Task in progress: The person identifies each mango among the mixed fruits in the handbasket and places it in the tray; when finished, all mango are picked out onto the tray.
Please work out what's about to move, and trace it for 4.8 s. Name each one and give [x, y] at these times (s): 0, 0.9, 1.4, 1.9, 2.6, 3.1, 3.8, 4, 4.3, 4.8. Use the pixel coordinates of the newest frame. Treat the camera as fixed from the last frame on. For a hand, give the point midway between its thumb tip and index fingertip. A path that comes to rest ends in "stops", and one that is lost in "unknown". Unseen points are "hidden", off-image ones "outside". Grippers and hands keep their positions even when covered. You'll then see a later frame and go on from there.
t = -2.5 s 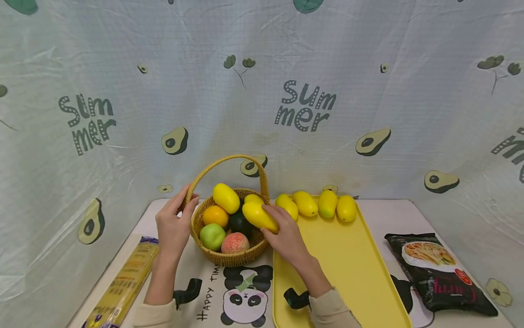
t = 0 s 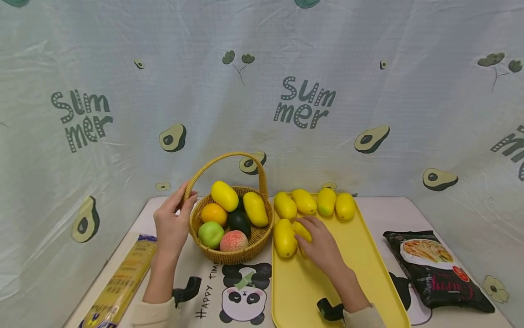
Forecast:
yellow mango: [224, 196] [224, 196] [223, 195] [221, 193] [221, 196] [250, 199] [311, 207] [325, 216] [332, 227] [330, 231]
right hand: [292, 229] [243, 206] [227, 196] [222, 195] [225, 196] [253, 200] [314, 211] [326, 217] [334, 230] [331, 235]

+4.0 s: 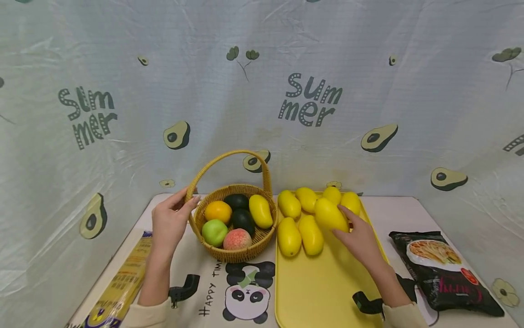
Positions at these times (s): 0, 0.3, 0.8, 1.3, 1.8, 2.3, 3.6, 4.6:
yellow mango: [330, 216] [337, 227] [334, 232] stops
right hand: [331, 217] [338, 230] [335, 234] [337, 228] [302, 221] [265, 212] [247, 216] [251, 209]

